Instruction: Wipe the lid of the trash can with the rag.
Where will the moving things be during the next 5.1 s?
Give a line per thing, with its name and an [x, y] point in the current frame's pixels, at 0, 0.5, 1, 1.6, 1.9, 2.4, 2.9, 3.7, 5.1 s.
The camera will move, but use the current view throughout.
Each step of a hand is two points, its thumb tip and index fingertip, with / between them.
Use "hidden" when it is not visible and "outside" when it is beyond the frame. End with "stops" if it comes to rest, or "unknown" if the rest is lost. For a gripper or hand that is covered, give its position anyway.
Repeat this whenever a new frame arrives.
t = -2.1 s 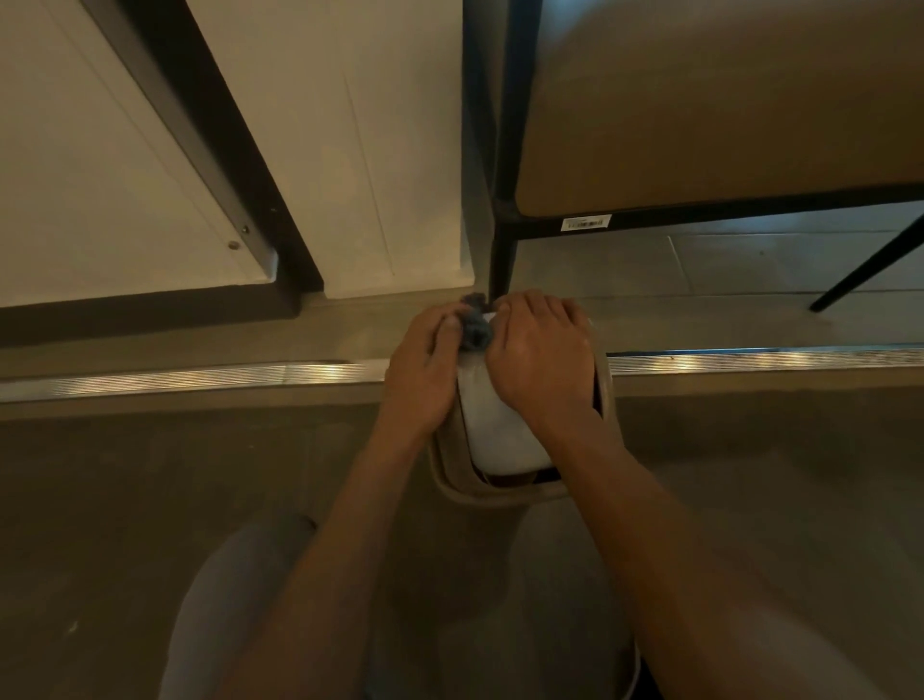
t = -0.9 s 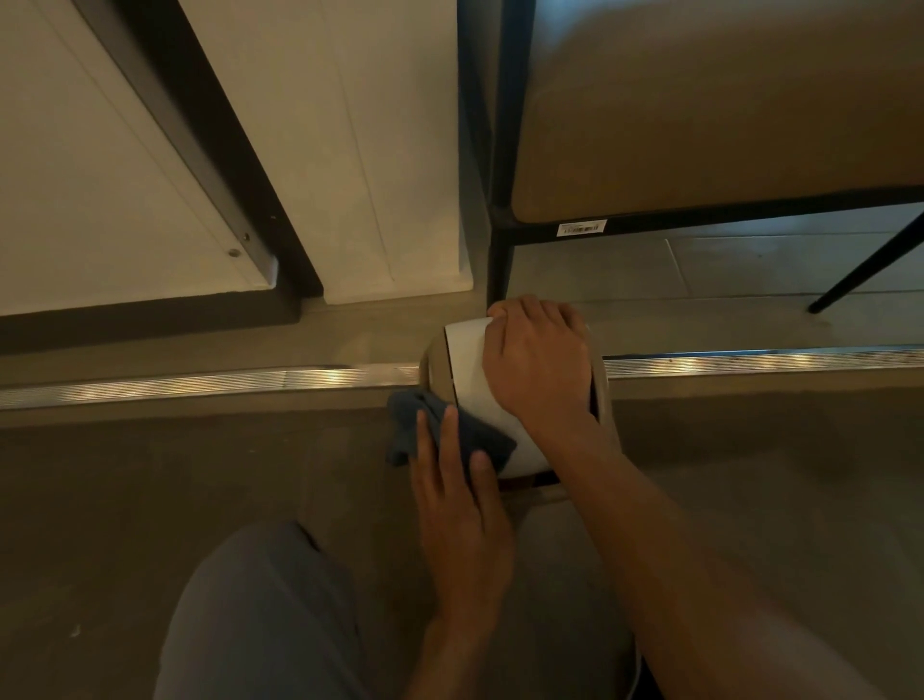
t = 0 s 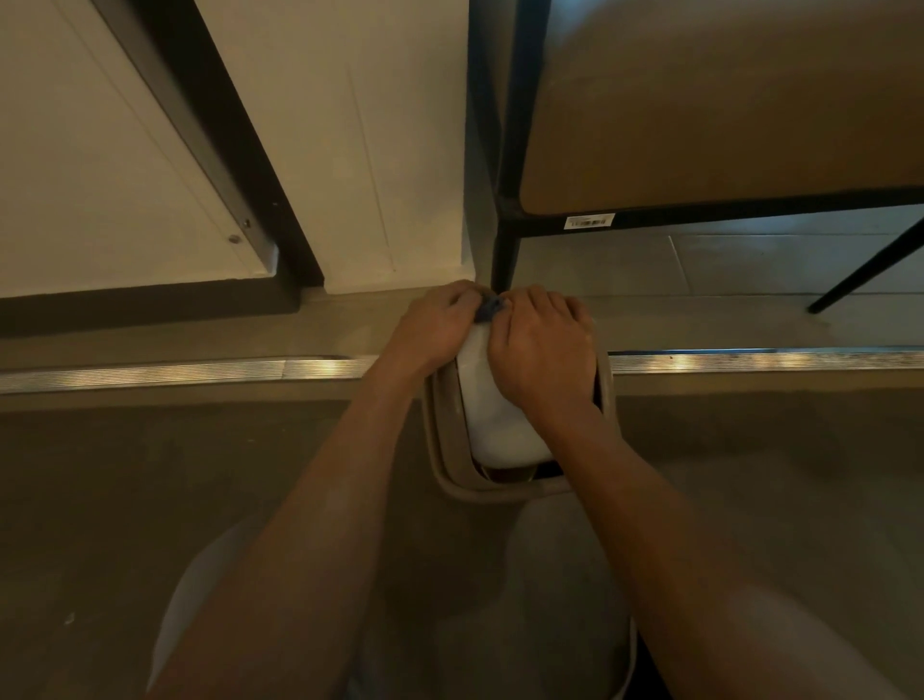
blue cloth rag: [487, 307] [466, 323] [415, 339] [424, 404] [433, 349] [423, 337] [424, 356] [431, 336] [511, 305]
left hand: [478, 291]/[498, 303] [449, 314]/[468, 307] [446, 325]/[454, 314] [467, 411]/[435, 367] [459, 355]/[443, 319] [455, 336]/[442, 296] [462, 359]/[440, 323] [454, 327]/[460, 317] [503, 291]/[507, 322]
right hand: [508, 308]/[513, 316] [505, 311]/[511, 315] [502, 314]/[512, 319] [506, 308]/[509, 311] [503, 309]/[512, 315] [507, 309]/[510, 317] [504, 313]/[512, 316] [508, 314]/[511, 317] [575, 315]/[577, 303]

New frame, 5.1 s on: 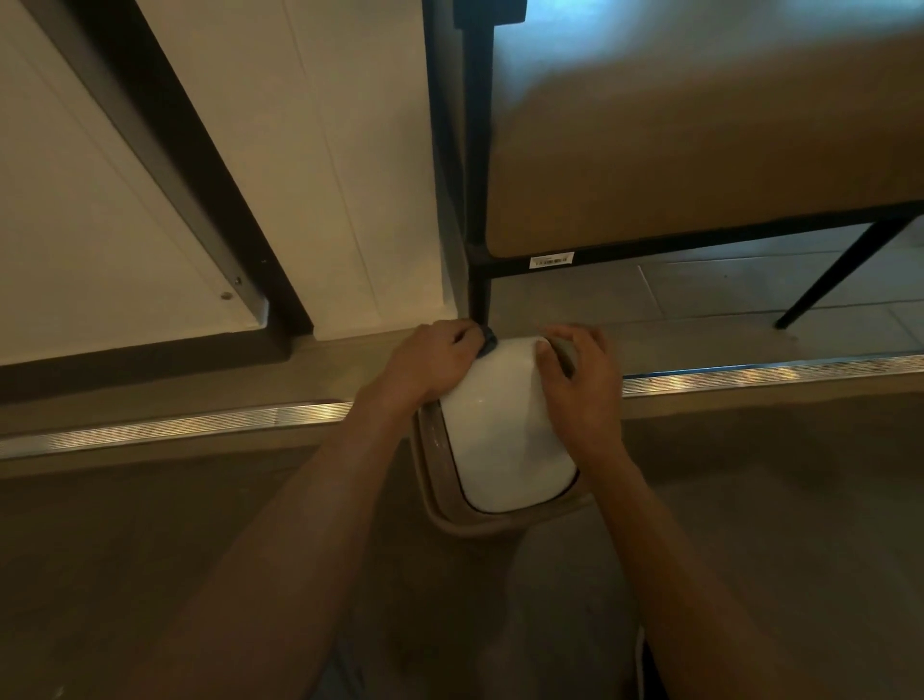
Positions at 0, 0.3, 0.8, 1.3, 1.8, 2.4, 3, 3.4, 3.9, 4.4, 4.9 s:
blue cloth rag: [485, 341] [506, 338] [487, 361] [479, 351] [478, 346] [454, 369] [450, 385] [433, 395] [412, 367] [440, 356] [469, 309]
left hand: [477, 328]/[483, 357] [504, 320]/[498, 339] [488, 348]/[492, 332] [476, 336]/[475, 351] [479, 359]/[486, 340] [463, 390]/[468, 349] [443, 394]/[455, 364] [437, 370]/[431, 360] [396, 310]/[385, 308] [433, 329]/[428, 327] [479, 361]/[435, 333]
right hand: [543, 346]/[545, 335] [564, 352]/[557, 338] [566, 348]/[551, 335] [571, 350]/[556, 340] [573, 352]/[558, 344] [574, 349]/[557, 342] [469, 413]/[480, 385] [461, 373]/[459, 353] [440, 276]/[433, 263] [478, 253]/[461, 234] [487, 237]/[474, 209]

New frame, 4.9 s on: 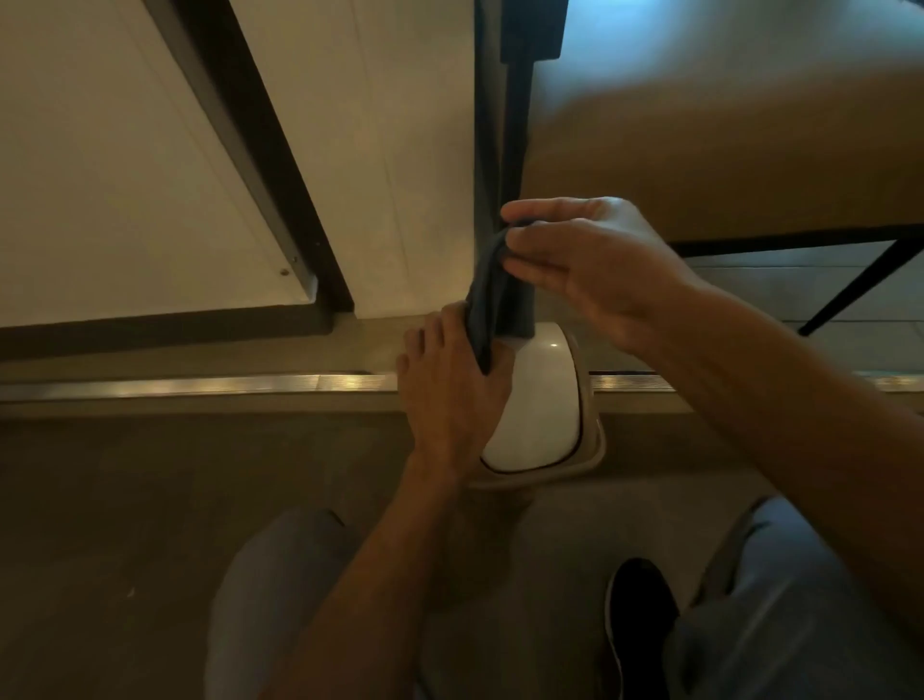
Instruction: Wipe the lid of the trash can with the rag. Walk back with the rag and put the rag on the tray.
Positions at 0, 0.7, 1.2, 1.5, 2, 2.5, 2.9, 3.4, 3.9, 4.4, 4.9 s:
blue cloth rag: [498, 296] [512, 259] hidden hidden hidden hidden hidden hidden hidden hidden hidden
left hand: [503, 341]/[468, 315] [432, 258]/[431, 252] unknown
right hand: [517, 238]/[509, 214] [616, 195]/[605, 198] unknown

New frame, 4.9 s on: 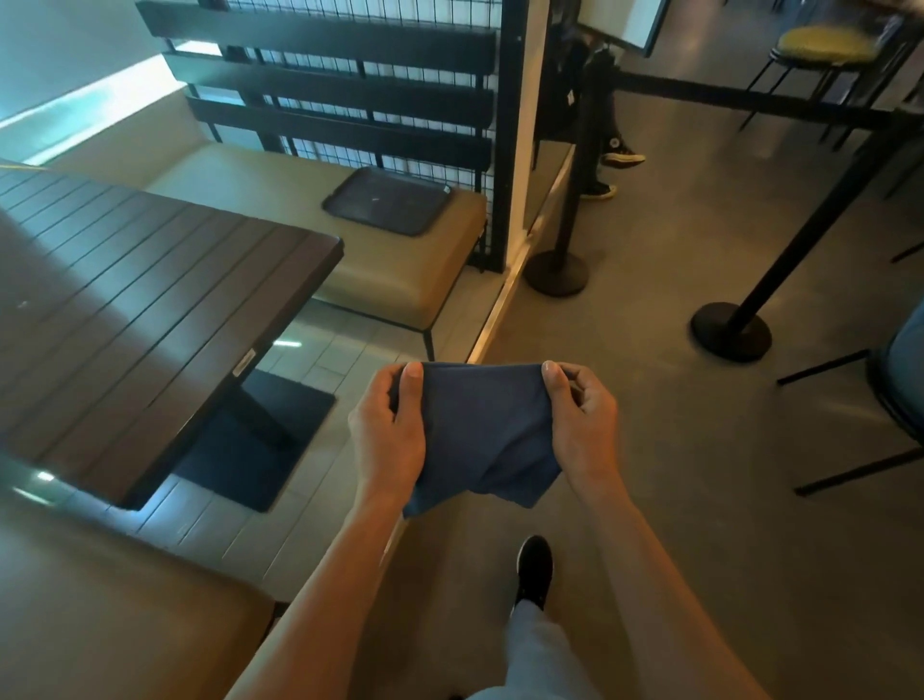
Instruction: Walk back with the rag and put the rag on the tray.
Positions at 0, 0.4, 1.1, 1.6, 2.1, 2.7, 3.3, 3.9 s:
blue cloth rag: [485, 430] [542, 282] [551, 174] [515, 135] [484, 110] [436, 130] [409, 183] [401, 199]
left hand: [411, 366]/[423, 370] [484, 233]/[489, 238] [504, 138]/[508, 143] [475, 110]/[479, 117] [448, 100]/[454, 95] [406, 125]/[408, 132] [385, 185]/[389, 190] [372, 197]/[372, 204]
right hand: [551, 362]/[540, 368] [592, 231]/[582, 240] [585, 135]/[579, 148] [536, 102]/[532, 115] [489, 86]/[486, 97] [436, 109]/[436, 118] [404, 168]/[407, 174] [390, 182]/[392, 186]

